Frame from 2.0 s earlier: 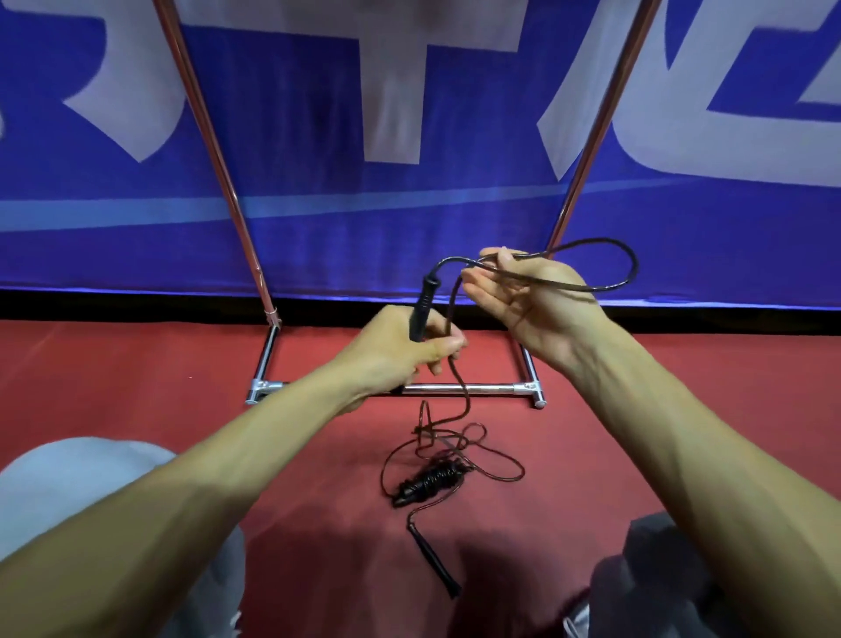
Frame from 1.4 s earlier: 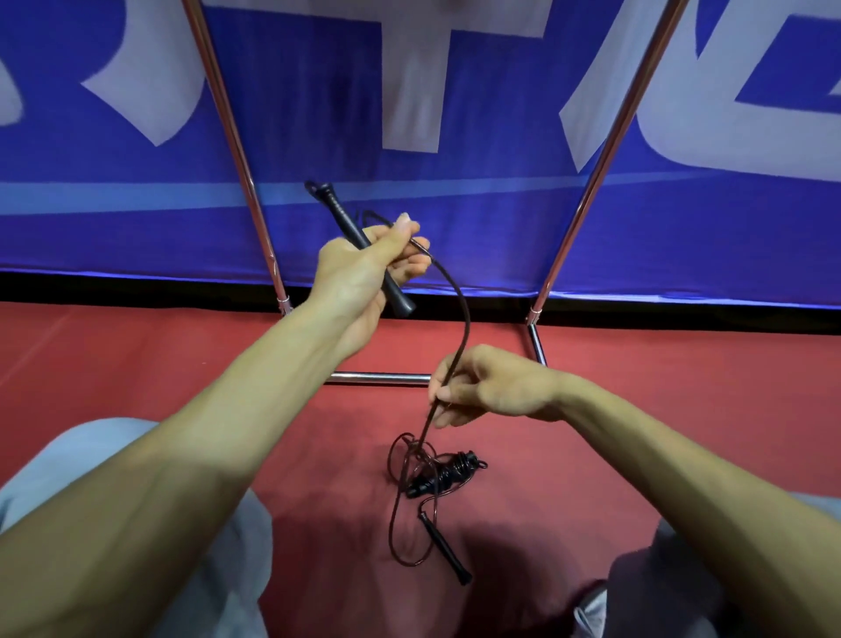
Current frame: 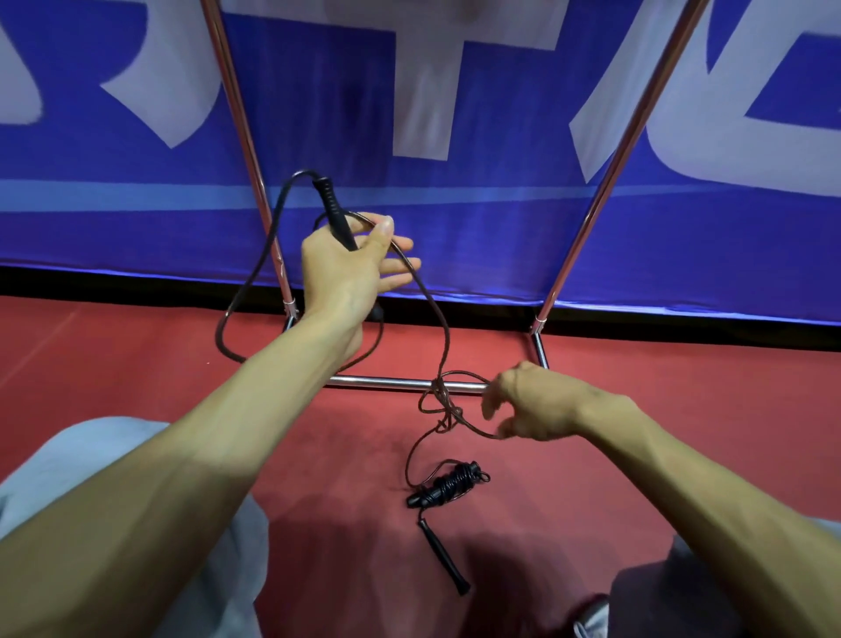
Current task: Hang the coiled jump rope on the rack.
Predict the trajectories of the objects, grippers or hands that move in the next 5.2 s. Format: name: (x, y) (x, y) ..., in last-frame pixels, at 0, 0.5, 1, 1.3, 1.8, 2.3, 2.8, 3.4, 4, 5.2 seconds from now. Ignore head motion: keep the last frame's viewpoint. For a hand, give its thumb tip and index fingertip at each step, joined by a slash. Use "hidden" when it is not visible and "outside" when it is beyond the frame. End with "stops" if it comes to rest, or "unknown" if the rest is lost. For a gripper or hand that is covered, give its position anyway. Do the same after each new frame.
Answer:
loose black jump rope: (438, 381) (429, 385) (472, 363) (493, 366) (464, 355) (453, 343) (465, 340) (455, 337) (457, 343) (458, 380)
left hand: (384, 221)/(388, 225) (392, 209)/(396, 222) (467, 287)/(479, 306) (497, 337)/(493, 350) (465, 285)/(467, 304) (360, 232)/(376, 253) (454, 263)/(454, 242) (444, 275)/(436, 276) (442, 263)/(429, 273) (422, 237)/(433, 252)
right hand: (496, 431)/(485, 414) (434, 382)/(431, 364) (491, 286)/(485, 307) (529, 267)/(520, 289) (472, 320)/(468, 323) (494, 372)/(490, 369) (488, 297)/(479, 309) (480, 321)/(479, 347) (491, 337)/(495, 327) (458, 338)/(477, 360)

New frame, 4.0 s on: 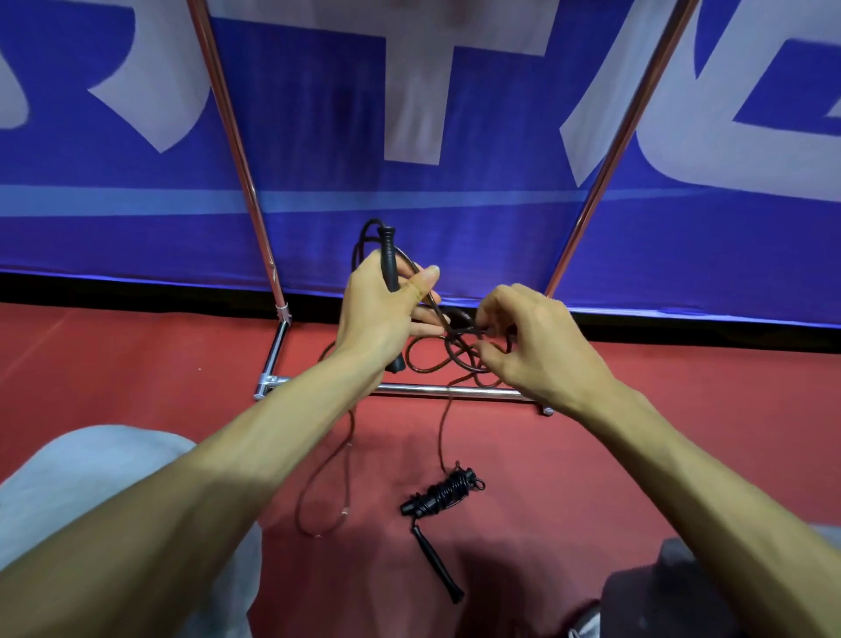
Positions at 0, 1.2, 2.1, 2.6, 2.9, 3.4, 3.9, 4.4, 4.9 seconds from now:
loose black jump rope: (447, 349) (447, 387) (462, 374) (452, 384) (454, 380) (454, 380) (457, 359) stops
left hand: (431, 269)/(417, 279) (410, 243)/(422, 258) (477, 341)/(488, 332) (475, 352)/(462, 372) (443, 322)/(448, 335) (460, 314)/(455, 319) (451, 315)/(451, 322) (459, 312)/(461, 322) (457, 301)/(464, 311)
right hand: (481, 343)/(485, 333) (448, 344)/(467, 366) (529, 269)/(515, 285) (564, 257)/(543, 266) (458, 321)/(467, 341) (475, 344)/(471, 359) (479, 329)/(463, 322) (481, 334)/(462, 313) (480, 313)/(480, 317)

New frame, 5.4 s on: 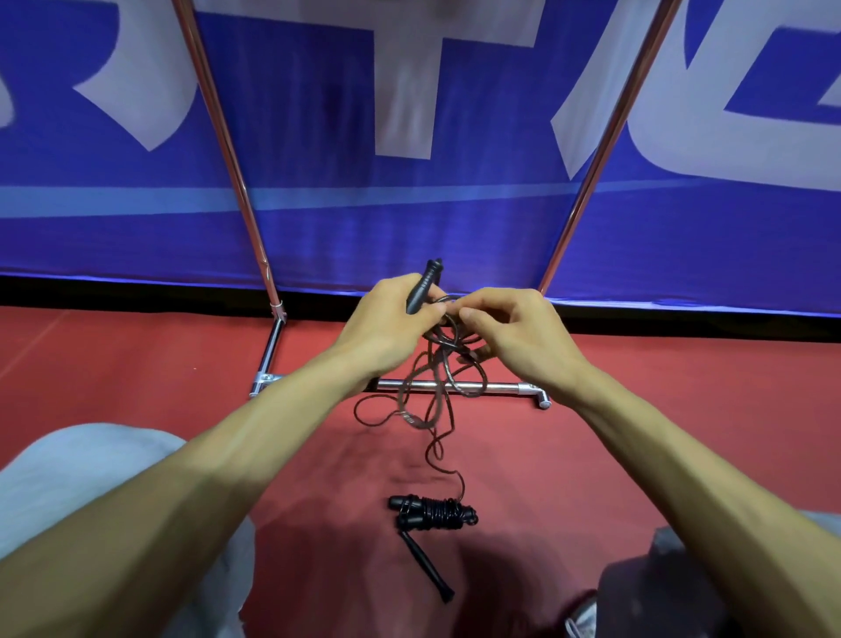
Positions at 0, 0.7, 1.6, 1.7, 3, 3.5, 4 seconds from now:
loose black jump rope: (444, 362) (382, 321) (430, 326) (426, 326) (446, 377) (468, 389) (447, 387)
left hand: (447, 301)/(447, 306) (346, 232)/(353, 239) (411, 261)/(397, 275) (407, 261)/(390, 276) (439, 293)/(419, 349) (355, 266)/(360, 290) (464, 301)/(452, 313)
right hand: (465, 309)/(446, 312) (452, 354)/(459, 372) (544, 268)/(525, 267) (530, 285)/(511, 287) (466, 326)/(470, 332) (532, 296)/(521, 293) (454, 328)/(452, 335)

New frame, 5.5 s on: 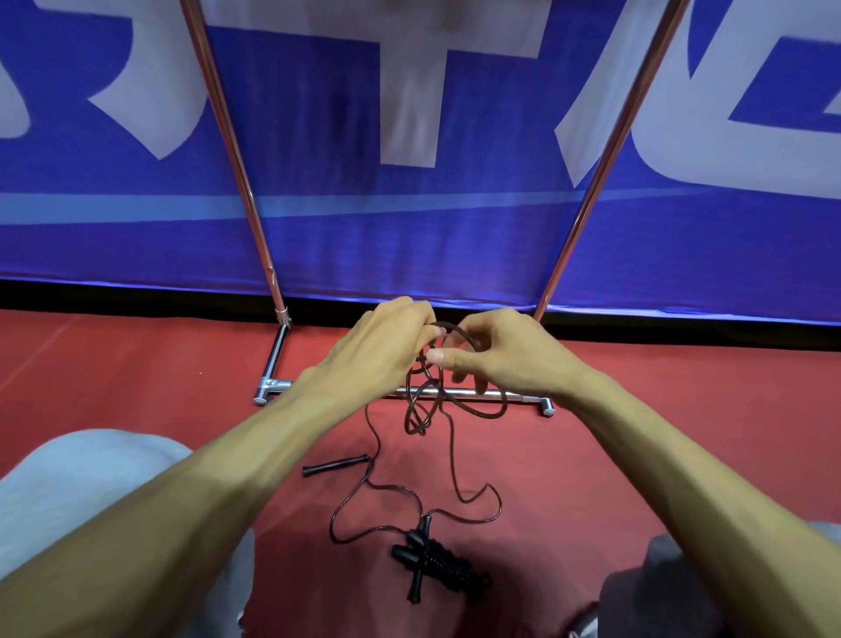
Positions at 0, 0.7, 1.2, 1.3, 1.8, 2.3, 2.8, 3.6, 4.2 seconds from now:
loose black jump rope: (431, 408) (468, 395) (455, 410) (432, 414) (419, 420) (443, 414) (440, 423) (419, 424) (425, 411)
left hand: (438, 323)/(424, 336) (456, 363)/(487, 340) (464, 334)/(450, 362) (457, 329)/(441, 357) (446, 349)/(434, 362) (449, 328)/(437, 353) (448, 343)/(444, 344) (443, 332)/(426, 348) (431, 321)/(438, 331)
right hand: (426, 357)/(450, 364) (532, 257)/(507, 254) (563, 294)/(548, 295) (521, 305)/(532, 274) (506, 273)/(495, 293) (506, 321)/(523, 203) (478, 303)/(476, 318) (456, 323)/(456, 281) (509, 295)/(512, 258)

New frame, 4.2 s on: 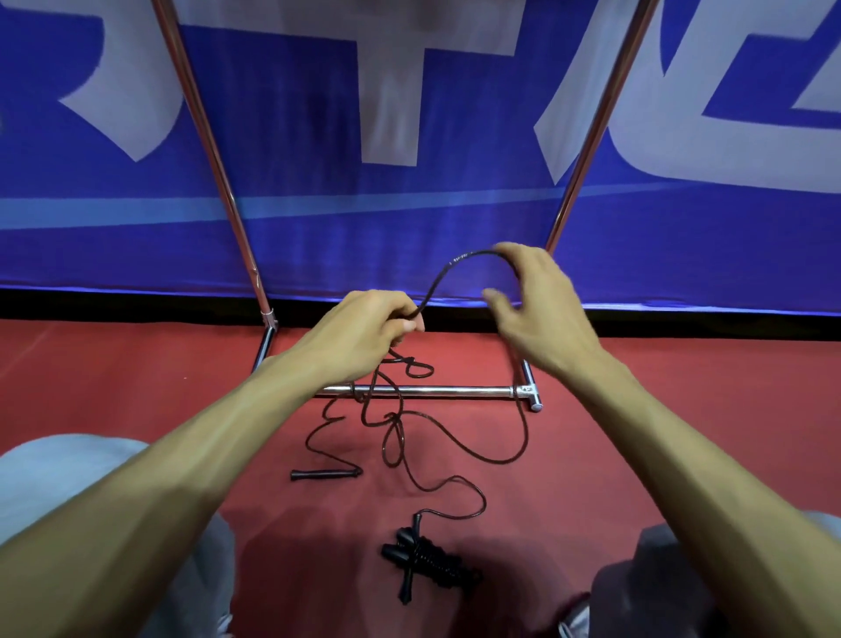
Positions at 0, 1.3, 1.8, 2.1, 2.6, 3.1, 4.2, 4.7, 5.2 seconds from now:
loose black jump rope: (407, 408) (427, 421) (392, 414) (400, 431) (437, 420) (427, 408) (441, 403) (436, 415) (417, 425)
left hand: (411, 318)/(418, 327) (414, 359)/(417, 369) (395, 318)/(396, 325) (410, 318)/(413, 325) (393, 379)/(402, 381) (422, 341)/(417, 344) (413, 347)/(402, 363) (458, 349)/(458, 336) (376, 290)/(397, 296)
right hand: (488, 290)/(490, 254) (517, 252)/(499, 274) (439, 395)/(467, 248) (420, 352)/(440, 276) (535, 247)/(522, 263) (507, 238)/(494, 256) (540, 243)/(532, 262) (504, 226)/(492, 253) (486, 282)/(477, 289)

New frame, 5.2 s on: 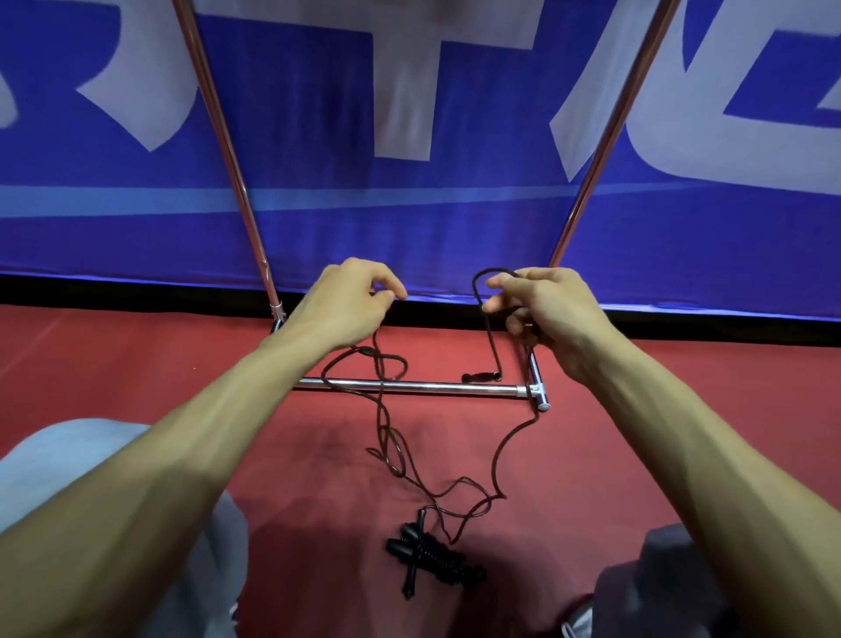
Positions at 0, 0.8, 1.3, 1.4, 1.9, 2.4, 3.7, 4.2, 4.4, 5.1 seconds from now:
loose black jump rope: (427, 421) (417, 377) (414, 421) (413, 421) (424, 387) (434, 395) (417, 431) (426, 473) (416, 459) (406, 469)
left hand: (388, 285)/(409, 292) (345, 208)/(356, 173) (330, 243)/(352, 218) (343, 274)/(357, 240) (404, 247)/(405, 229) (303, 276)/(318, 248) (316, 313)/(322, 291) (413, 436)/(416, 437) (450, 478)/(442, 428) (421, 509)/(417, 501)
right hand: (500, 279)/(490, 286) (442, 313)/(449, 340) (474, 333)/(450, 325) (477, 324)/(451, 310) (417, 321)/(416, 350) (495, 298)/(480, 334) (507, 307)/(494, 324) (497, 391)/(479, 403) (493, 397)/(471, 406) (491, 448)/(475, 449)

